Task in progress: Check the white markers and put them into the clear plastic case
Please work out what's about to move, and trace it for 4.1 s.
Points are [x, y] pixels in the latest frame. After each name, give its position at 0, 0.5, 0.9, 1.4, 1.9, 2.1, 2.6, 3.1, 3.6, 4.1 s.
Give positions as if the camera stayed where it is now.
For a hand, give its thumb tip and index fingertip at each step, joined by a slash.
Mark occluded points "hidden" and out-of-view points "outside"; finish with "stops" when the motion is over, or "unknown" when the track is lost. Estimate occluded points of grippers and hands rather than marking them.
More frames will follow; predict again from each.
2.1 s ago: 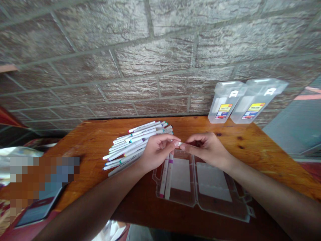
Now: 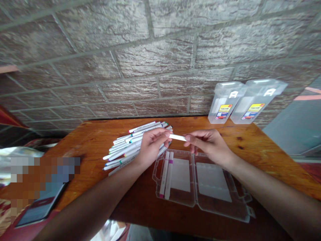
white marker: [180, 138] [179, 135] [178, 134] [178, 133] [179, 132] [179, 132] [180, 132] [182, 130] stops
left hand: [172, 133]/[174, 134] [167, 130]/[169, 132] [163, 127]/[163, 131] [163, 127]/[164, 130] [163, 126]/[164, 129] [163, 126]/[164, 129] [164, 127]/[166, 129] [167, 131]/[173, 126] stops
right hand: [185, 140]/[183, 142] [186, 137]/[181, 135] [188, 136]/[182, 132] [189, 136]/[183, 131] [191, 135]/[184, 129] [193, 135]/[185, 128] [190, 135]/[186, 129] [196, 126]/[194, 127] stops

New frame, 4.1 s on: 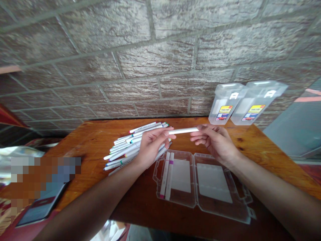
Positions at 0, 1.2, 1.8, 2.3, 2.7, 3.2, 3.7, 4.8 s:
white marker: [183, 131] [186, 139] [187, 143] [186, 142] [185, 139] [184, 136] [182, 134] [181, 132]
left hand: [170, 131]/[174, 128] [180, 140]/[178, 138] [180, 145]/[183, 143] [181, 144]/[180, 141] [179, 139]/[176, 137] [176, 135]/[174, 135] [170, 131]/[170, 131] [165, 127]/[168, 128]
right hand: [196, 126]/[195, 129] [185, 141]/[186, 141] [182, 146]/[189, 149] [183, 144]/[185, 147] [185, 142]/[183, 141] [186, 139]/[185, 137] [188, 137]/[185, 134] [194, 132]/[186, 129]

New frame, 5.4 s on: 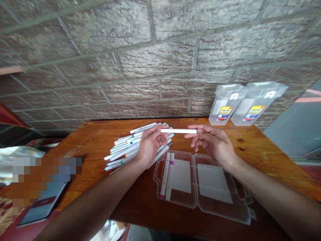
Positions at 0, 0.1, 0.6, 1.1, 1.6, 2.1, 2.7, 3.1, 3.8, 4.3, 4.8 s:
white marker: [180, 131] [180, 131] [180, 131] [183, 130] [184, 131] [184, 131] [185, 132] [185, 134] [184, 133] [184, 133] [185, 136]
left hand: [164, 127]/[168, 128] [164, 128]/[168, 127] [164, 127]/[169, 127] [168, 131]/[173, 126] [174, 134]/[176, 127] [171, 131]/[174, 129] [173, 134]/[175, 130] [174, 135]/[175, 135] [178, 138]/[175, 134] [173, 133]/[175, 134] [178, 138]/[176, 137]
right hand: [197, 130]/[189, 128] [197, 129]/[190, 128] [196, 128]/[190, 128] [198, 125]/[196, 129] [196, 126]/[197, 131] [199, 124]/[197, 130] [200, 124]/[196, 126] [199, 126]/[194, 128] [197, 126]/[196, 130] [197, 127]/[195, 130] [189, 136]/[190, 135]

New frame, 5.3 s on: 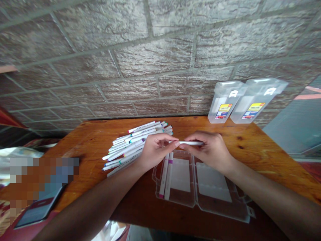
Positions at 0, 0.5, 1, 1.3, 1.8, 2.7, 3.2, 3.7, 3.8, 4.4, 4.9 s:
white marker: [186, 143] [185, 143] [184, 141] [182, 140] [180, 137] [178, 135] [178, 136] [178, 134] [178, 134] [180, 130] [181, 130]
left hand: [180, 144]/[180, 143] [181, 145]/[182, 143] [179, 141]/[179, 140] [177, 137]/[176, 139] [168, 130]/[169, 135] [164, 127]/[164, 132] [164, 126]/[164, 131] [163, 126]/[165, 128] [163, 126]/[165, 128] [164, 127]/[169, 127] [167, 130]/[172, 126]
right hand: [182, 146]/[184, 145] [181, 147]/[184, 149] [181, 147]/[179, 145] [182, 142]/[178, 142] [184, 138]/[182, 141] [188, 138]/[180, 133] [190, 140]/[180, 132] [191, 138]/[181, 131] [190, 138]/[182, 130] [194, 127]/[190, 129] [196, 126]/[194, 127]

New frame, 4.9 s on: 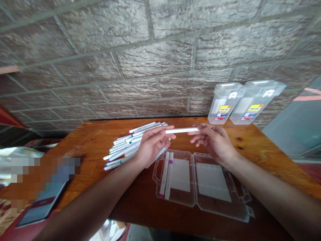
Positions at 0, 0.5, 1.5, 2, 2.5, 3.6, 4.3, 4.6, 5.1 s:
white marker: [182, 131] [183, 131] [184, 134] [187, 143] [186, 143] [181, 134] [180, 132] [180, 131] [180, 129]
left hand: [167, 131]/[173, 126] [169, 133]/[174, 128] [174, 135]/[174, 133] [181, 143]/[180, 141] [181, 145]/[183, 142] [168, 130]/[171, 131] [166, 129]/[167, 130] [166, 128]/[167, 129] [164, 127]/[169, 126]
right hand: [196, 126]/[194, 128] [196, 126]/[194, 127] [190, 132]/[190, 132] [183, 144]/[184, 144] [181, 146]/[185, 146] [186, 137]/[185, 135] [192, 131]/[187, 128] [194, 131]/[188, 126] [197, 124]/[192, 126]

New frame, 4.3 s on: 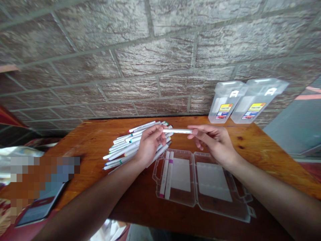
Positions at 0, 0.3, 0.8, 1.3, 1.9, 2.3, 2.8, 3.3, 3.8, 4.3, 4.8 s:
white marker: [180, 131] [180, 131] [181, 128] [183, 127] [185, 129] [184, 129] [183, 129] [186, 131] [184, 131] [184, 133] [186, 135]
left hand: [166, 128]/[167, 129] [166, 128]/[167, 129] [164, 127]/[169, 125] [168, 130]/[174, 124] [174, 135]/[177, 129] [172, 134]/[174, 127] [168, 129]/[171, 129] [173, 134]/[171, 135] [177, 138]/[175, 132] [177, 138]/[174, 134] [175, 136]/[176, 131]
right hand: [192, 130]/[188, 127] [194, 130]/[188, 125] [198, 123]/[192, 125] [198, 122]/[195, 126] [197, 122]/[197, 126] [198, 122]/[196, 127] [200, 122]/[197, 127] [201, 124]/[196, 125] [198, 122]/[198, 128] [196, 124]/[197, 130] [187, 134]/[189, 136]

